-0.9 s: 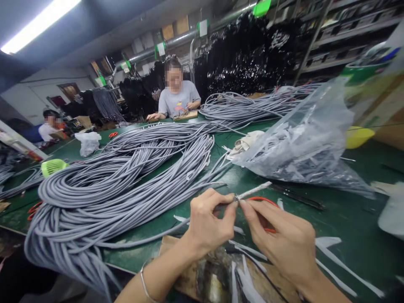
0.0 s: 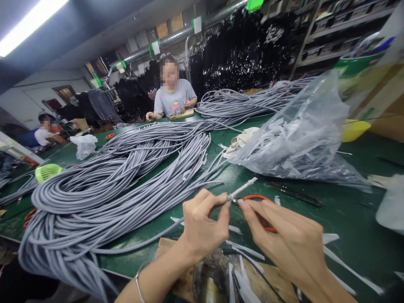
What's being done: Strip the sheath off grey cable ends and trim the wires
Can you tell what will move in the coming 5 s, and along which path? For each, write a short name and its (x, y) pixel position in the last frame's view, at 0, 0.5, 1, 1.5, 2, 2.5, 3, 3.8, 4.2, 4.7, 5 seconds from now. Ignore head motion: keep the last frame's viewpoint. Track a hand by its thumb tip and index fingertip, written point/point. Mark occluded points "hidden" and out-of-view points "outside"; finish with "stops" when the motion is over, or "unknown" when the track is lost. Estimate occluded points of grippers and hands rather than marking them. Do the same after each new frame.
grey cable: (229, 198) (232, 201) (232, 202) (222, 188) (229, 196) (228, 197) (220, 188) (204, 178) (221, 192) (227, 197) (227, 201)
thin dark pick tool: hidden hidden hidden (234, 204) (246, 206) hidden hidden hidden hidden hidden hidden
left hand: (226, 201)/(231, 202) (227, 205)/(234, 208) (227, 204)/(234, 211) (220, 190)/(225, 190) (228, 198)/(232, 200) (221, 198)/(228, 204) (220, 190)/(224, 193) (214, 179)/(215, 190) (227, 190)/(222, 203) (231, 195)/(230, 206) (226, 198)/(232, 201)
right hand: (243, 203)/(242, 208) (241, 206)/(235, 213) (238, 200)/(235, 208) (240, 195)/(236, 202) (237, 196)/(234, 209) (229, 208)/(224, 213) (237, 193)/(236, 201) (216, 239)/(212, 242) (235, 194)/(232, 197) (236, 200)/(232, 207) (235, 206)/(231, 212)

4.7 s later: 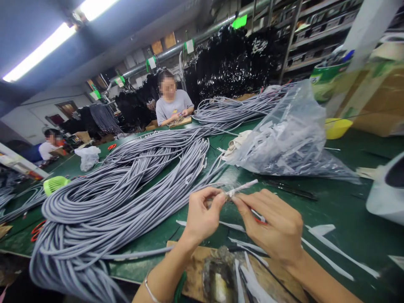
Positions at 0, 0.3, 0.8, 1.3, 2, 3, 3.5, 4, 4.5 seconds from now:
grey cable: (227, 195) (228, 198) (213, 182) (213, 186) (223, 192) (225, 196) (230, 198) stops
left hand: (231, 192)/(231, 203) (227, 196)/(233, 199) (212, 178)/(216, 181) (218, 187)/(221, 198) (221, 195)/(222, 198) (218, 196)/(225, 201) (225, 201)/(230, 202) (233, 198)/(233, 197) (238, 197)/(228, 191)
right hand: (235, 197)/(233, 203) (234, 201)/(232, 208) (228, 207)/(231, 214) (235, 180)/(237, 191) (236, 195)/(234, 205) (237, 201)/(235, 203) (249, 193)/(246, 202) unknown

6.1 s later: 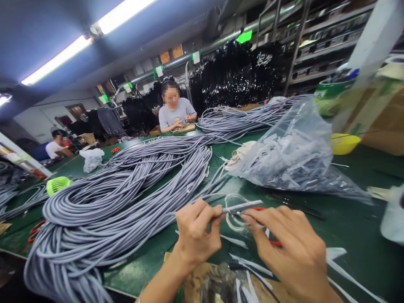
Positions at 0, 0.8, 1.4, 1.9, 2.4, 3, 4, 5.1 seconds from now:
grey cable: (225, 210) (231, 215) (240, 218) (238, 218) (221, 203) (228, 224) (183, 204) (239, 209)
thin dark pick tool: hidden hidden hidden (280, 219) (269, 234) (256, 253) (250, 236) hidden
left hand: (219, 210)/(223, 217) (227, 215)/(231, 219) (232, 223)/(242, 230) (241, 218)/(217, 220) (226, 204)/(204, 209) (200, 195)/(189, 217) (194, 189)/(191, 180) (247, 203)/(254, 200)
right hand: (248, 213)/(245, 217) (247, 208)/(244, 222) (258, 197)/(258, 211) (236, 215)/(235, 194) unknown

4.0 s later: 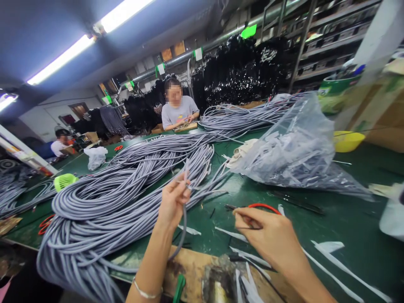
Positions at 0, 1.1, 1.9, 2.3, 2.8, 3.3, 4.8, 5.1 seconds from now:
grey cable: (185, 198) (239, 203) (244, 208) (242, 213) (241, 210) (239, 215) (222, 197) (206, 185)
thin dark pick tool: (249, 228) hidden hidden hidden (278, 220) (287, 219) (254, 222) (223, 231)
left hand: (195, 184)/(193, 175) (247, 197)/(253, 194) (253, 204)/(259, 207) (246, 211)/(252, 215) (244, 209)/(251, 213) (245, 211)/(242, 226) (226, 195)/(231, 200) (212, 184)/(216, 189)
right hand: (238, 211)/(233, 219) (259, 203)/(244, 211) (274, 200)/(262, 210) (273, 209)/(249, 208) (257, 206)/(252, 213) (258, 207)/(256, 217) (230, 211)/(235, 231) (226, 227)/(226, 241)

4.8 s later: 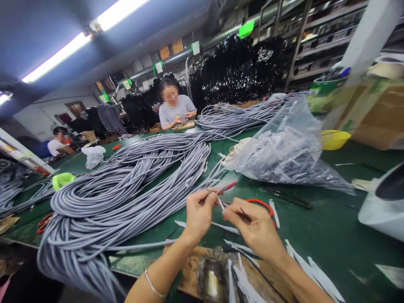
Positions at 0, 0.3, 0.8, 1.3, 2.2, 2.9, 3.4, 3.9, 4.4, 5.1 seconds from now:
grey cable: (217, 193) (202, 182) (209, 188) (212, 188) (220, 198) (227, 195) (216, 205) (207, 199) (215, 203) (177, 222)
red-handled scissors: (258, 208) (258, 208) (245, 210) (237, 208) (246, 215) (245, 197) (243, 201) (240, 212) (239, 217) (253, 215)
thin dark pick tool: (246, 215) (218, 224) (218, 230) stops
left hand: (220, 191)/(225, 196) (207, 181)/(211, 186) (210, 191)/(212, 188) (216, 189)/(219, 198) (224, 198)/(225, 205) (229, 196)/(233, 192) (219, 187)/(220, 199) (212, 196)/(215, 205) (214, 210)/(222, 219) (186, 217)/(190, 232)
right hand: (223, 206)/(228, 224) (221, 221)/(220, 234) (260, 213)/(250, 212) (232, 203)/(237, 201) (232, 204)/(243, 215) (227, 195)/(241, 202) (227, 197)/(240, 202) (227, 207)/(239, 211) (228, 210)/(233, 218) (248, 209)/(247, 215)

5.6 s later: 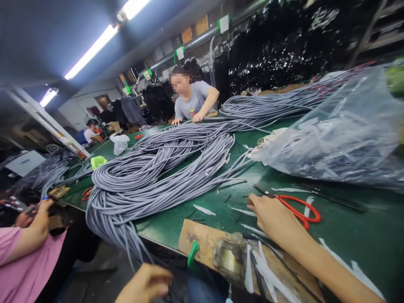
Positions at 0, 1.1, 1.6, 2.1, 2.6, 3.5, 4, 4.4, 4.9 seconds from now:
grey cable: hidden (130, 154) (258, 189) (250, 193) (240, 185) (247, 189) (241, 186) (244, 187) (247, 193)
thin dark pick tool: (246, 199) (262, 174) (273, 179) (291, 188) (255, 177) (254, 177) (253, 176) (254, 177) hidden
left hand: (171, 275)/(173, 277) (133, 152)/(137, 148) (254, 190)/(261, 197) (248, 194)/(257, 196) (239, 186)/(246, 185) (245, 191)/(252, 190) (241, 187)/(245, 186) (244, 188)/(247, 187) (242, 193)/(250, 192)
right hand: (255, 206)/(248, 210) (265, 182)/(256, 183) (263, 176)/(263, 183) (250, 181)/(254, 189) (258, 184)/(250, 192) (250, 188)/(252, 206) (255, 186)/(256, 205) (254, 186)/(256, 205) (252, 192)/(249, 201)

